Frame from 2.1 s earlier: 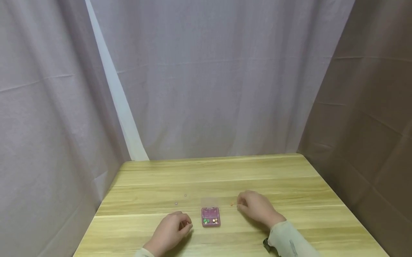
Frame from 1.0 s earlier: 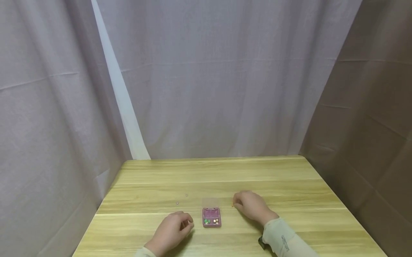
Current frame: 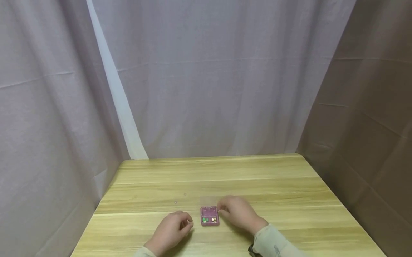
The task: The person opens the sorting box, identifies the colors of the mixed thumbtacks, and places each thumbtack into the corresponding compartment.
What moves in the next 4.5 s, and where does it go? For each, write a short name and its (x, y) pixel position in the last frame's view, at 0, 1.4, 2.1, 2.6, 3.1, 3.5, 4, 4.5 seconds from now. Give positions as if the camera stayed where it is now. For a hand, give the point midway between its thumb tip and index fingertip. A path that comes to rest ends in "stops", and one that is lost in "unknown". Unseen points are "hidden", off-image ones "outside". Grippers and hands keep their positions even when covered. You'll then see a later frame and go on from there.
orange thumbtack: (231, 205) (231, 205) (231, 205) (231, 205) (230, 204) (230, 203) (228, 204) (221, 207)

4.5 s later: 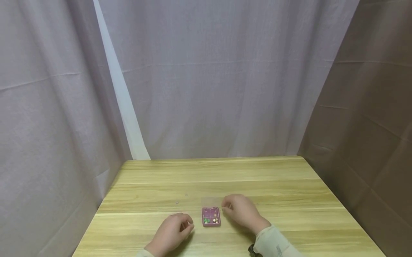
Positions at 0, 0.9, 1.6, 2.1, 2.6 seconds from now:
orange thumbtack: (223, 208) hidden (214, 211) stops
left hand: (201, 226) (200, 225) (195, 218) (185, 206) (184, 203)
right hand: (229, 207) (222, 210) (226, 209) (229, 209) (230, 209)

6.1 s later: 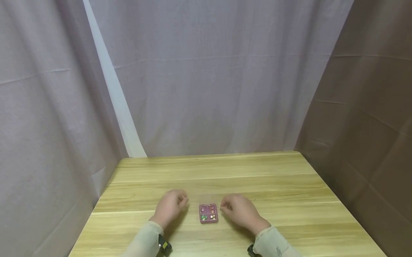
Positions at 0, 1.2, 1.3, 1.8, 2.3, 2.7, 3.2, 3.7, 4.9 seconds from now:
pale pink thumbtack: hidden (184, 193) (184, 194) (189, 202) (197, 207) (203, 206) (204, 208) stops
left hand: (195, 197) (190, 194) (191, 195) (196, 202) (204, 207) (210, 205) (213, 205) (206, 193) (206, 197)
right hand: (228, 207) (232, 207) (232, 207) (231, 208) (229, 208) (228, 209) (227, 212) (226, 215) (223, 216)

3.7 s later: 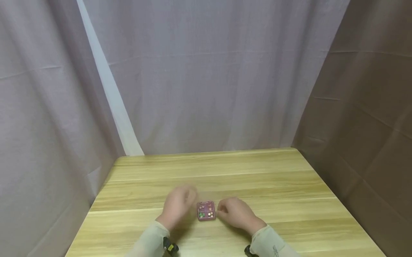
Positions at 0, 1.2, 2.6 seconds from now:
left hand: (204, 191) (204, 195) (207, 213)

